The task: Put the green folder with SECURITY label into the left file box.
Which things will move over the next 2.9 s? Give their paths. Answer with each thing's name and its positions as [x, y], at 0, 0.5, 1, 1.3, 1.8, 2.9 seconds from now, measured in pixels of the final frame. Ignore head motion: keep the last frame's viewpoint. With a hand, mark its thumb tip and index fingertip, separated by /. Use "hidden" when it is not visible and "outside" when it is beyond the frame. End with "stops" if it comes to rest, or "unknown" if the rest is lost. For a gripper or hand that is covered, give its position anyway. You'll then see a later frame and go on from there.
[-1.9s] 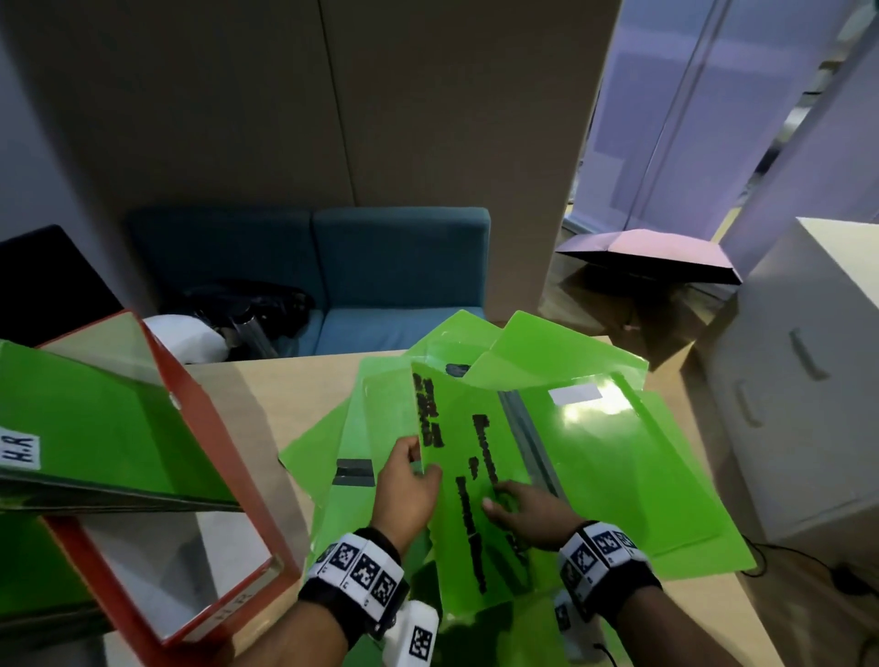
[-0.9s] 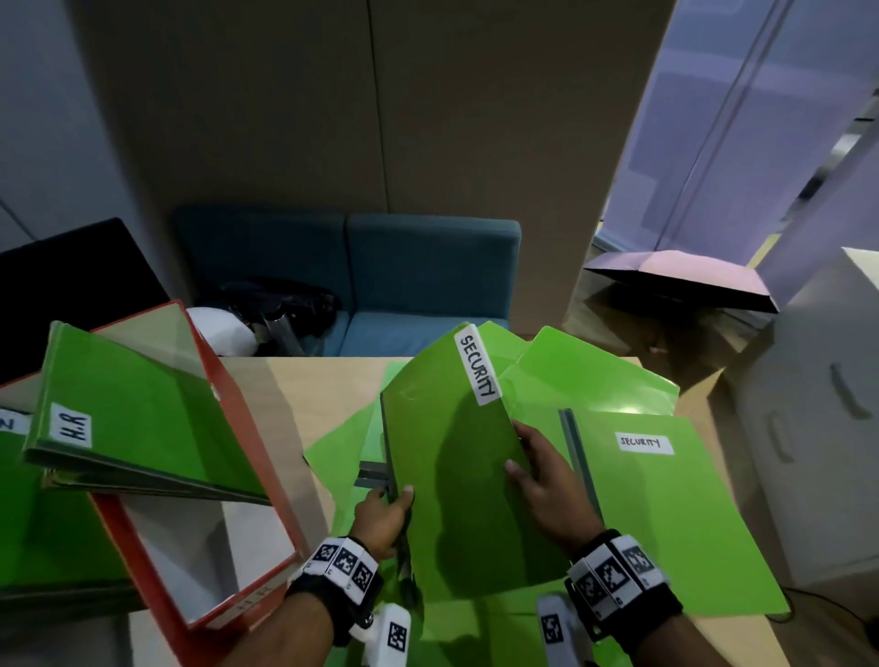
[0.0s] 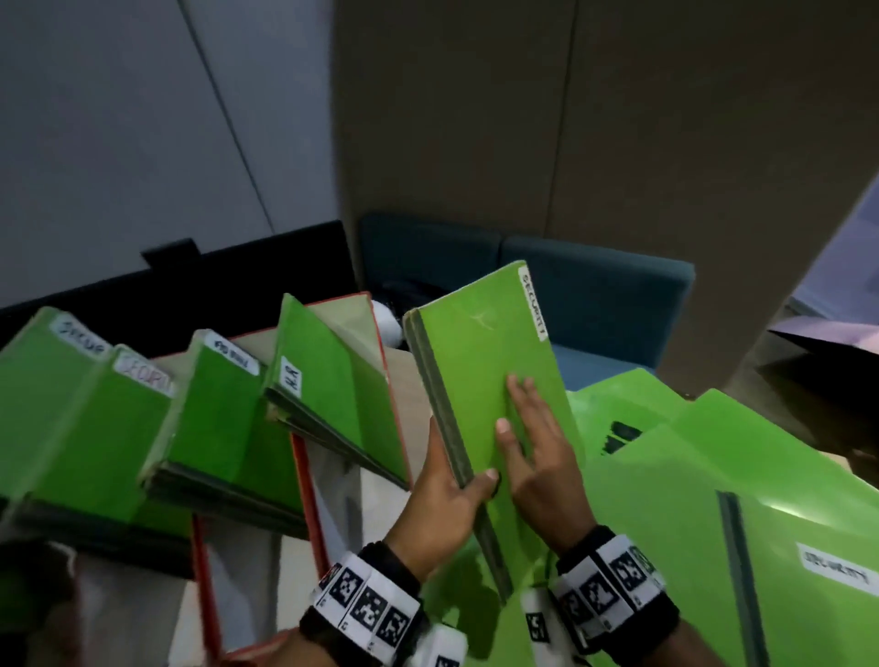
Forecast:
green folder with black SECURITY edge label: [492, 406] [49, 320] outside outside [66, 443] [134, 453]
left hand: [494, 469]/[464, 395] [71, 418]/[67, 390] outside outside [41, 520]/outside [428, 468]/[458, 450]
right hand: [499, 420]/[512, 371] [201, 474]/[159, 417] [35, 581]/outside [103, 561]/[55, 501] [152, 564]/[116, 510] [482, 481]/[464, 471]

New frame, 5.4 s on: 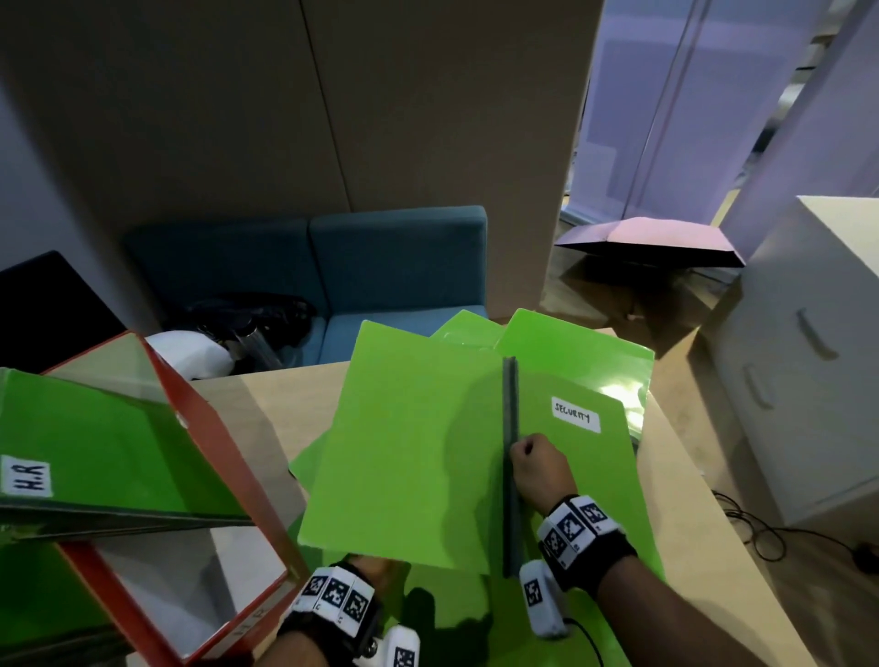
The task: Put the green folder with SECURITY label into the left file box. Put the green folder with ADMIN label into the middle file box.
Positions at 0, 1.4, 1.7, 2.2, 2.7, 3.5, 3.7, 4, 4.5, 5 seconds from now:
green folder with SECURITY cover label: hidden [360, 369] [276, 412] outside hidden outside outside outside outside outside

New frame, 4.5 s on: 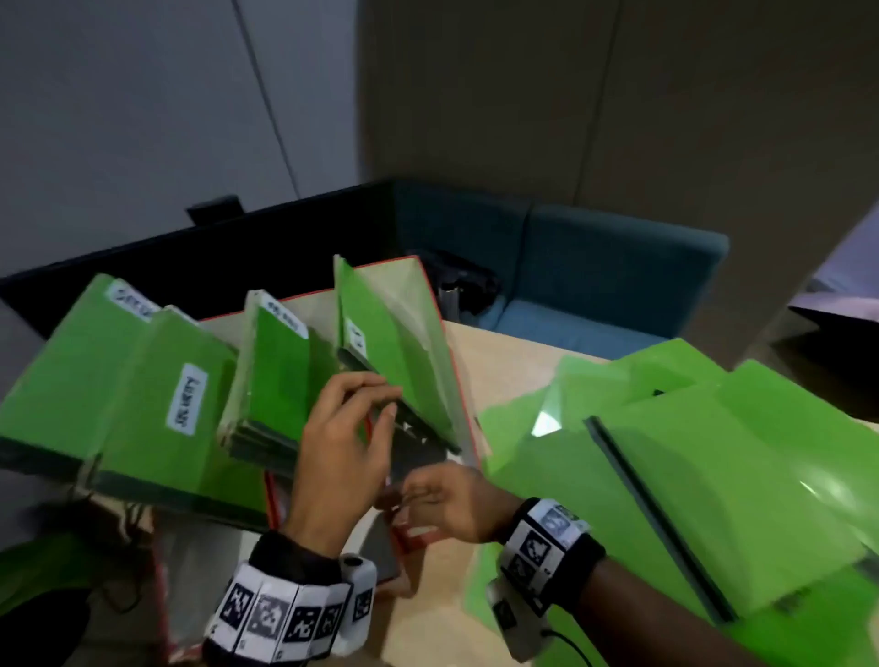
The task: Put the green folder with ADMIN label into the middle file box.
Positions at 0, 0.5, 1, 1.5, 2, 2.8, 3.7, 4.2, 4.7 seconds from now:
green folder with ADMIN label: [659, 516] [659, 516] [673, 515] [684, 496] [698, 475] [724, 444] [652, 397] [554, 279] [251, 259]
left hand: [385, 412]/[392, 396] [617, 462]/[632, 455] [618, 565]/[618, 521] [583, 537]/[586, 488] [571, 484]/[547, 496] [666, 494]/[655, 501] [677, 487]/[659, 476] [629, 379]/[569, 304] [265, 371]/[236, 318]
right hand: [409, 514]/[391, 509] [682, 527]/[672, 507] [720, 593]/[715, 553] [735, 562]/[742, 579] [780, 528]/[779, 546] [701, 532]/[683, 540] [694, 493]/[734, 458] [573, 350]/[558, 311] [256, 456]/[236, 340]

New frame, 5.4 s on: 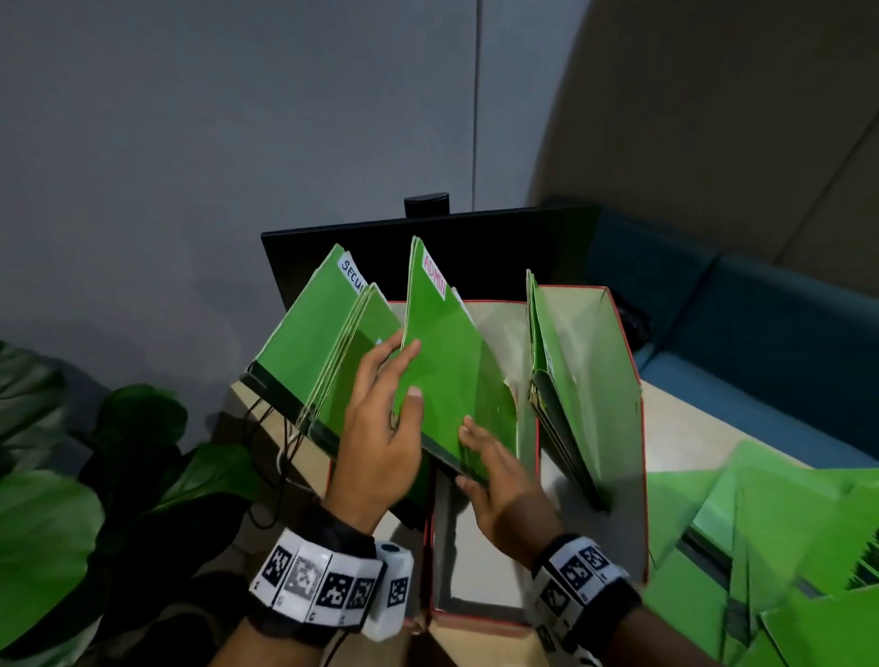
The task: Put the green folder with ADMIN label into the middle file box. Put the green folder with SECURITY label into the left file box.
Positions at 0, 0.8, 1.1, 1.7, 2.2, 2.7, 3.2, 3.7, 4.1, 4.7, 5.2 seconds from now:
green folder with ADMIN label: [446, 364] [475, 382] [476, 389] stops
green folder with red SECURITY label: [831, 633] [831, 633] [831, 633] [831, 633] outside outside outside outside outside outside [615, 189]
left hand: [417, 382]/[420, 334] [469, 424]/[433, 354] [605, 435]/[597, 369] [857, 654]/[857, 628] outside/[812, 643] outside outside outside outside/[778, 626] outside [583, 379]/[602, 406]
right hand: [461, 477]/[456, 428] [471, 473]/[463, 422] [581, 510]/[582, 519] outside outside outside outside outside outside outside [631, 436]/[673, 368]

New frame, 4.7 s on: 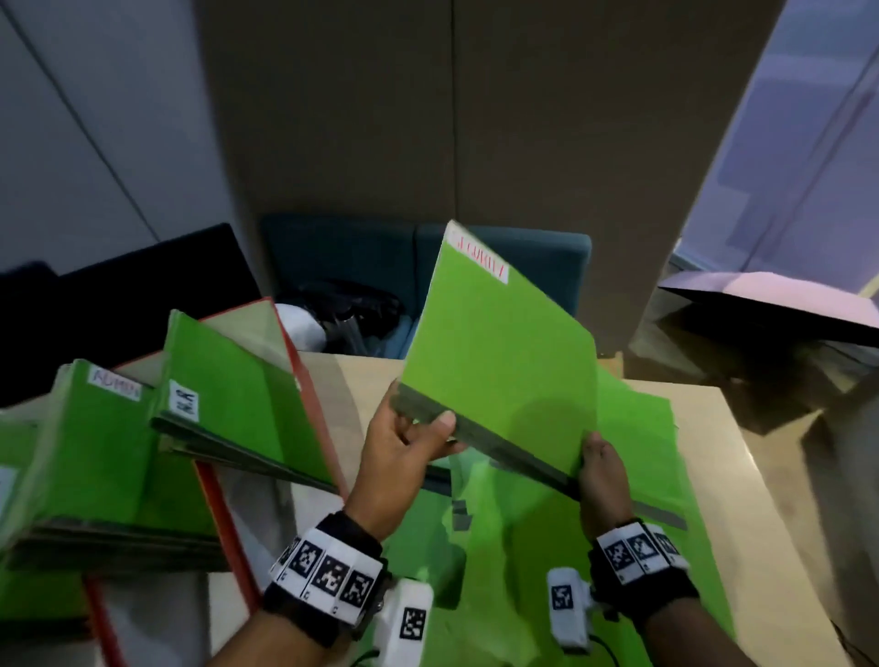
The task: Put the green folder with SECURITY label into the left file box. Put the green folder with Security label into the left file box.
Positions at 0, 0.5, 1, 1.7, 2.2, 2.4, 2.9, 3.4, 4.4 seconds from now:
green folder with red SECURITY label: [505, 358] outside outside outside outside stops
green Security folder with black scribbles: [591, 509] [591, 509] [591, 509] [591, 509] [591, 509] [591, 509] [591, 509] [588, 494] [574, 460]
left hand: [449, 419]/[444, 392] outside/[57, 460] outside outside [99, 510]/[110, 470] [288, 468]/[305, 456] [490, 502]/[500, 478] [484, 542]/[468, 501] [473, 465]/[470, 445]
right hand: [593, 429]/[572, 447] [225, 443]/[236, 367] outside outside [156, 574]/[146, 589] [328, 474]/[313, 473] [594, 509]/[584, 492] [652, 557]/[659, 527] [525, 623]/[496, 511]

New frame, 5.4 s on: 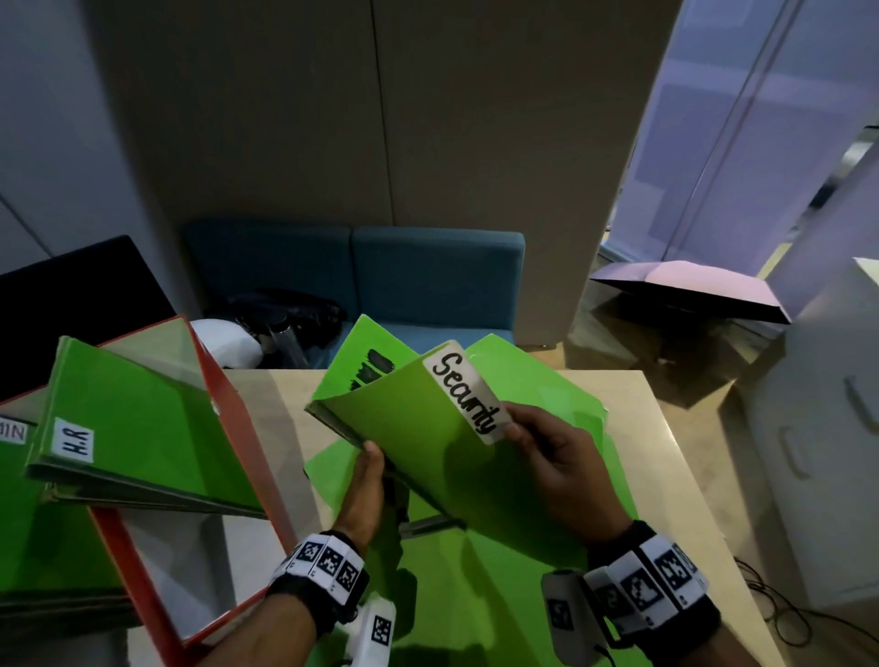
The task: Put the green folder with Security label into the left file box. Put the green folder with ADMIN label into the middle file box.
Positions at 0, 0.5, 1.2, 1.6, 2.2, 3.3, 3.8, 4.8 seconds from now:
green Security folder with black scribbles: [446, 440] [449, 448] outside outside outside outside outside hidden
left hand: [372, 433]/[395, 434] [394, 445]/[392, 430] outside unknown
right hand: [508, 429]/[494, 410] [540, 401]/[547, 367] [80, 511]/[81, 409] outside outside outside outside [585, 537]/[592, 503]

